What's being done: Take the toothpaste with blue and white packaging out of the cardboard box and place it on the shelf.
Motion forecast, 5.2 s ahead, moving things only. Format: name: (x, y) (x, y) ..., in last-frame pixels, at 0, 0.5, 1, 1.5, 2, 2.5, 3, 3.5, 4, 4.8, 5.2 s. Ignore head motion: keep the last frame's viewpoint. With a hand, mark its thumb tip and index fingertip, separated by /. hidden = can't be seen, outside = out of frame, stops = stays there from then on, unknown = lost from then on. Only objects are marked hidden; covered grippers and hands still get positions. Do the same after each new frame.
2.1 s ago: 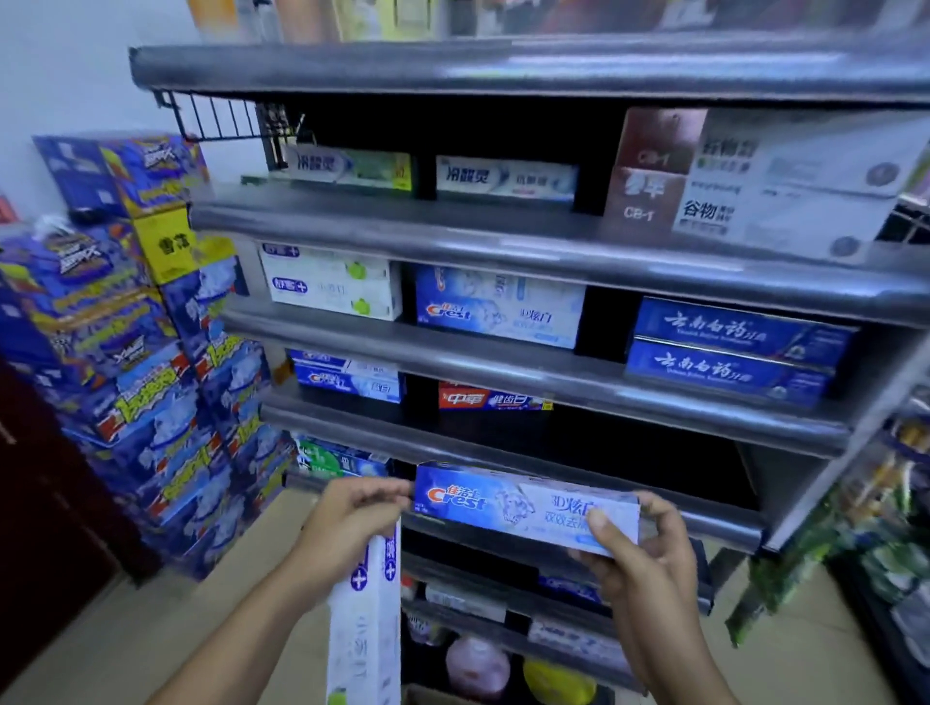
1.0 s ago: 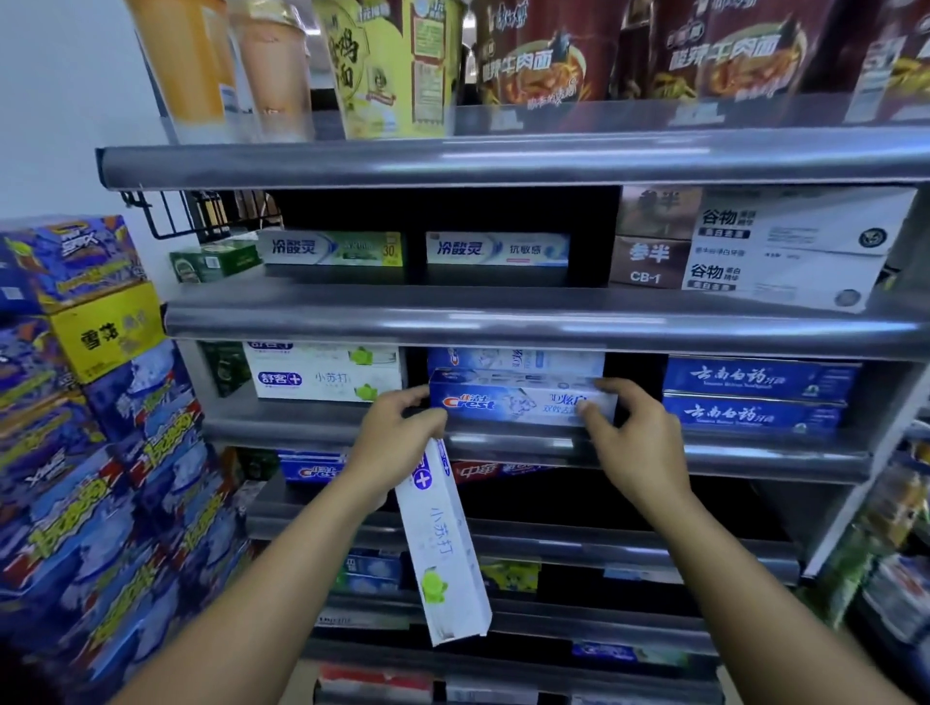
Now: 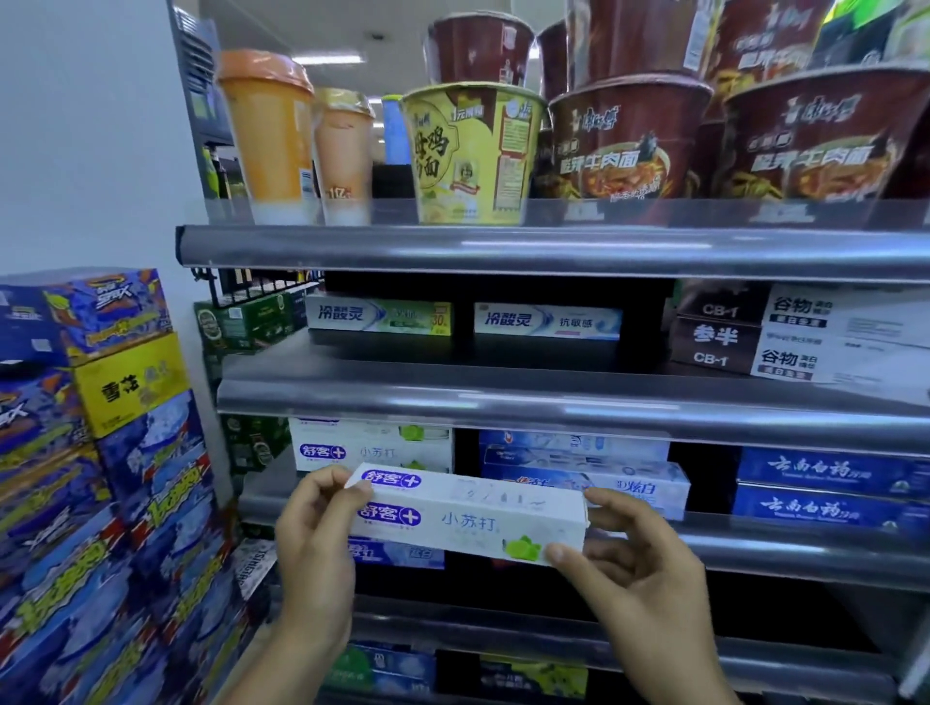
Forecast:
white toothpaste box with purple logo and green leaf: (468, 516) (358, 455) (352, 451) (364, 464) stops
left hand: (361, 483)/(362, 492) (294, 456)/(275, 439) (289, 448)/(266, 433) (305, 461)/(287, 450) outside outside outside outside outside outside outside
right hand: (546, 563)/(579, 504) (420, 475)/(435, 445) (423, 470)/(443, 437) (427, 470)/(449, 440) (587, 703)/(580, 688) outside outside outside outside outside outside

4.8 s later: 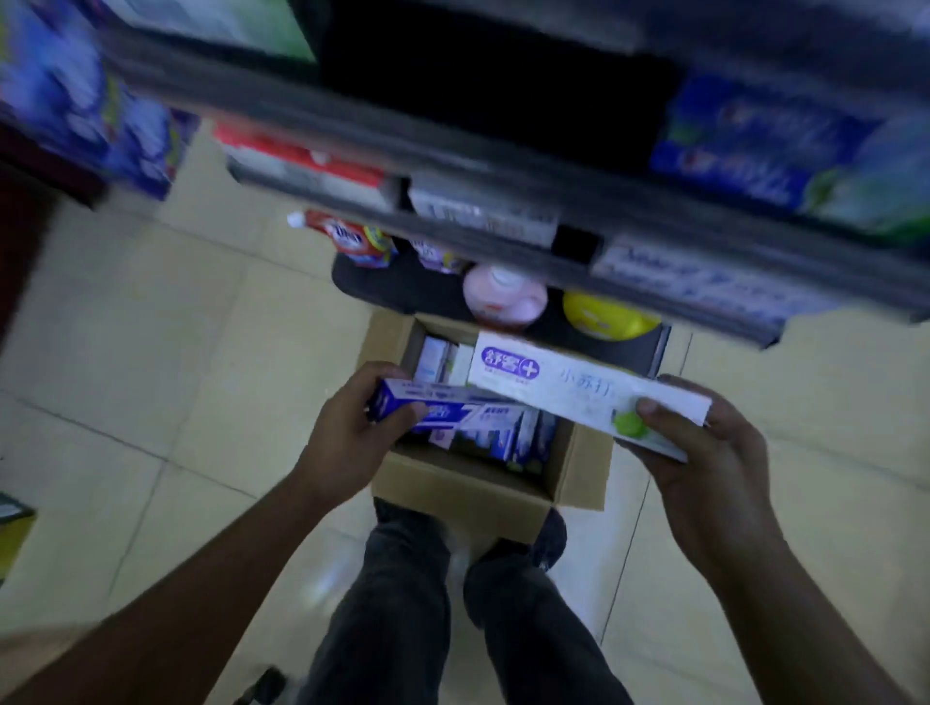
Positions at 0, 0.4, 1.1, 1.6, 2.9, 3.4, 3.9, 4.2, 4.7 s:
white toothpaste box with purple logo and green leaf: (589, 392) outside hidden hidden hidden hidden hidden hidden hidden

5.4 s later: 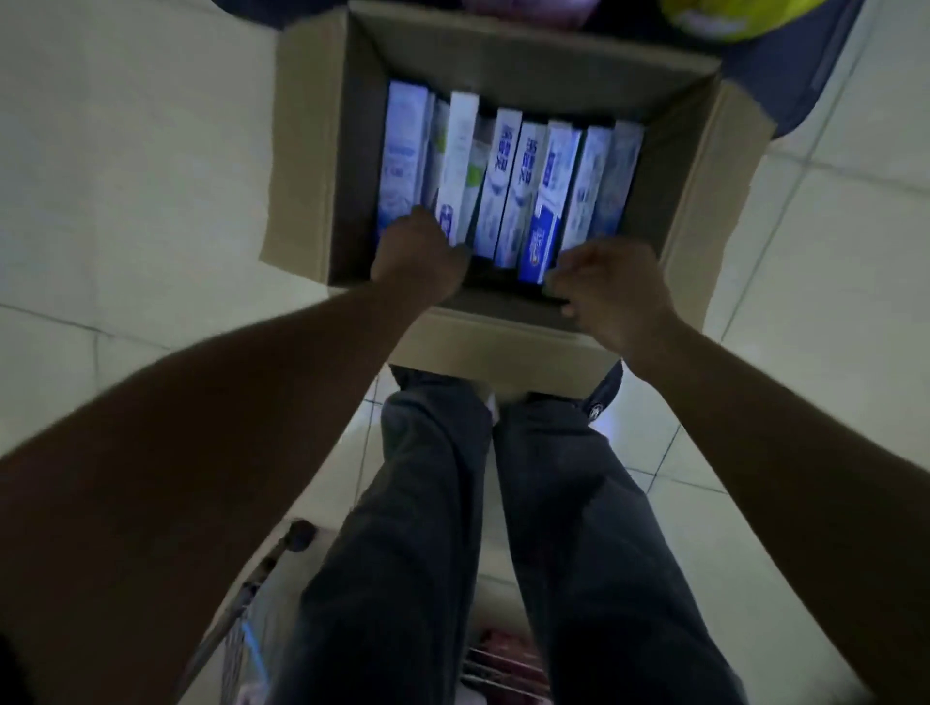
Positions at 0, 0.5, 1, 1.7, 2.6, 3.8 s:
white toothpaste box with purple logo and green leaf: (456, 167) (471, 168) (561, 248) (618, 249) hidden hidden
left hand: (465, 246)/(427, 231) (469, 232)/(450, 220) (494, 293)/(499, 255) (458, 256)/(429, 220) unknown
right hand: (541, 278)/(550, 277) (560, 269)/(562, 265) (598, 267)/(608, 214) (634, 282)/(668, 259) unknown

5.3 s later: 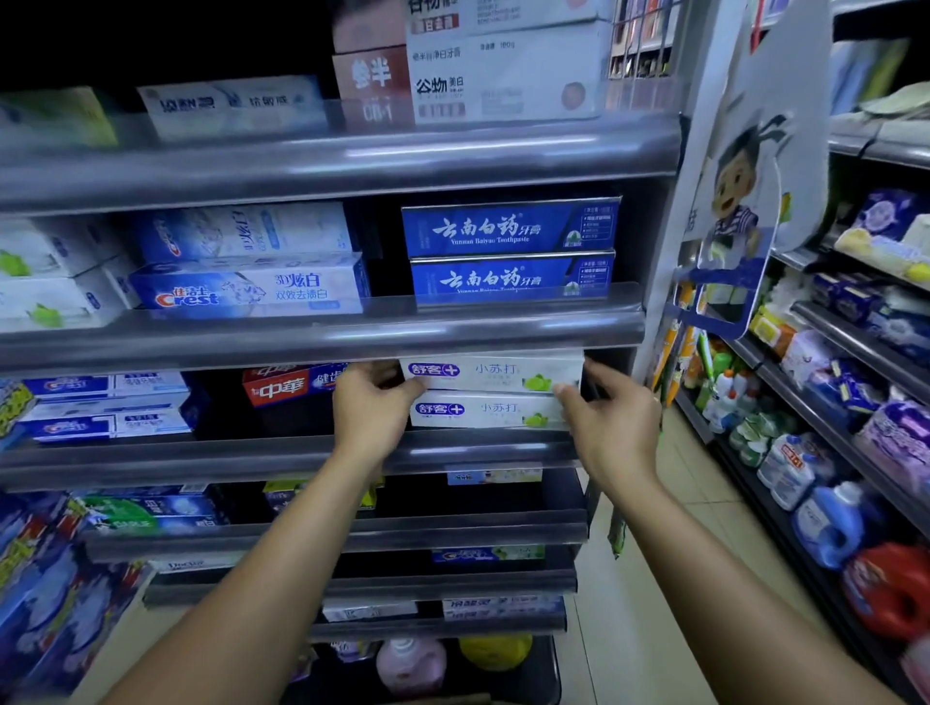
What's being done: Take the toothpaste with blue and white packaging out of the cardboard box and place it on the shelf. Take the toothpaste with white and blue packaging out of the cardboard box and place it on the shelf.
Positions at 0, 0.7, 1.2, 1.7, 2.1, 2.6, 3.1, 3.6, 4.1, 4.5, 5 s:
white toothpaste box with purple logo and green leaf: (487, 411) (485, 396) (428, 385) stops
white and blue Lengsuanling toothpaste box: outside outside outside outside outside outside outside outside outside (339, 696) (100, 546)
left hand: (427, 382)/(417, 364) (432, 378)/(420, 383) (314, 475)/(302, 448) outside outside outside outside outside outside outside (1, 522)/(20, 579)
right hand: (561, 380)/(577, 361) (558, 376)/(558, 379) (492, 446)/(516, 419) outside outside outside outside outside outside (381, 674)/(395, 659) (138, 549)/(226, 485)

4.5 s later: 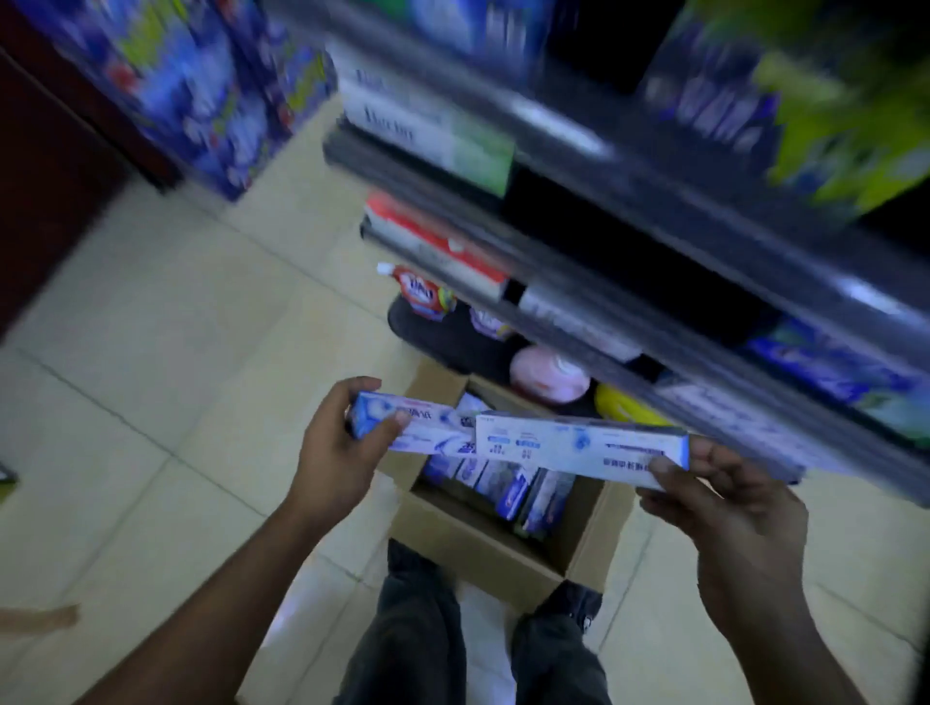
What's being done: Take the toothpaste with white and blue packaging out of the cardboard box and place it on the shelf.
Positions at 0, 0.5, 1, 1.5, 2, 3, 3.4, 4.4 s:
white and blue Lengsuanling toothpaste box: (421, 426) outside hidden hidden hidden hidden hidden hidden

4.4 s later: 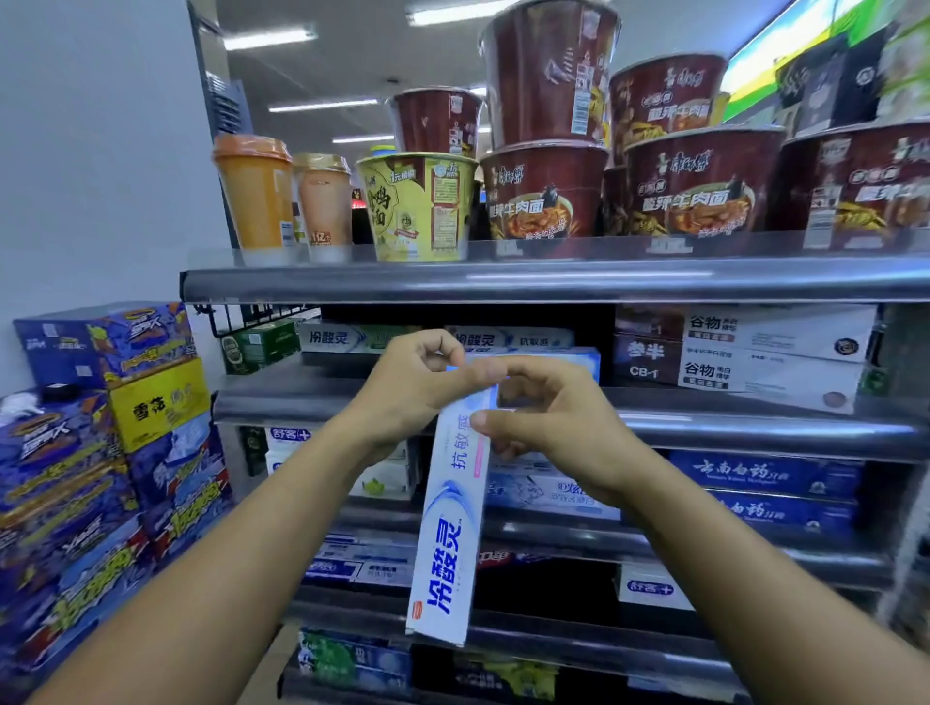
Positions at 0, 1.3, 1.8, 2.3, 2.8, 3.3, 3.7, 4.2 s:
white and blue Lengsuanling toothpaste box: (559, 363) (559, 363) (501, 361) (497, 360) hidden hidden hidden hidden
white and blue Lengsuanling toothpaste box: (455, 509) (515, 334) (503, 325) (498, 326) hidden hidden hidden hidden
left hand: (503, 369)/(460, 378) (454, 345)/(432, 334) (453, 345)/(421, 342) (428, 355)/(411, 338) outside outside outside outside
right hand: (477, 420)/(472, 369) (590, 343)/(593, 343) (573, 349)/(589, 348) (584, 355)/(598, 372) outside outside outside outside

